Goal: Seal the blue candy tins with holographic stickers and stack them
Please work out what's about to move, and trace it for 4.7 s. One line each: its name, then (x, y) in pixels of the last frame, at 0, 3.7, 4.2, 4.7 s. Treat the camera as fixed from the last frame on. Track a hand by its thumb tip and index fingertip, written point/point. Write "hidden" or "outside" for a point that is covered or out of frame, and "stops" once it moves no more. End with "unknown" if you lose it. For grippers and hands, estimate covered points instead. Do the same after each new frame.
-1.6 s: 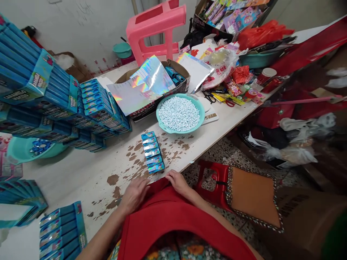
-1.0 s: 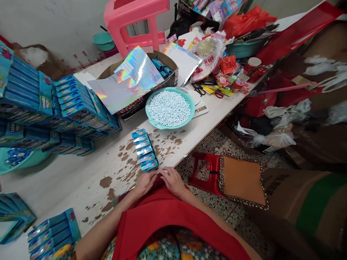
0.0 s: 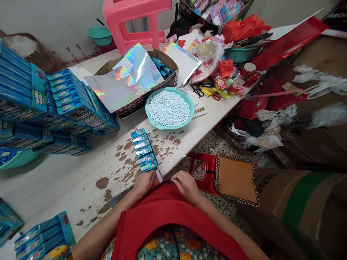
short stack of blue candy tins: (144, 150) (144, 152) (108, 159) (65, 187)
right hand: (172, 180)/(172, 181) (162, 146)/(157, 147) unknown

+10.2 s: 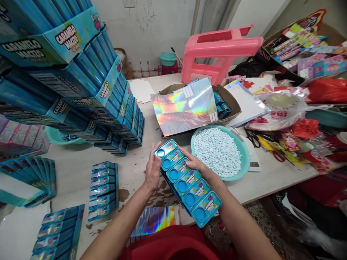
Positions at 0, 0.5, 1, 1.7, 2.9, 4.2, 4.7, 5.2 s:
holographic sticker sheet: (156, 220) (156, 220) (161, 220) (155, 227) (173, 251) (163, 226) (154, 229) (159, 225)
tall stack of blue candy tins: (186, 182) (189, 179) stops
small holographic sticker: hidden hidden hidden hidden (201, 213) (200, 197) stops

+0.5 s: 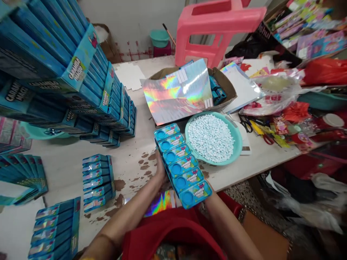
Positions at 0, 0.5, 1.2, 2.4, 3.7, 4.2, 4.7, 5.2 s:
holographic sticker sheet: (157, 203) (156, 206) (151, 211) (166, 238) (158, 211) (150, 213) (155, 210) (169, 235)
small holographic sticker: hidden hidden hidden (193, 200) (193, 182) stops

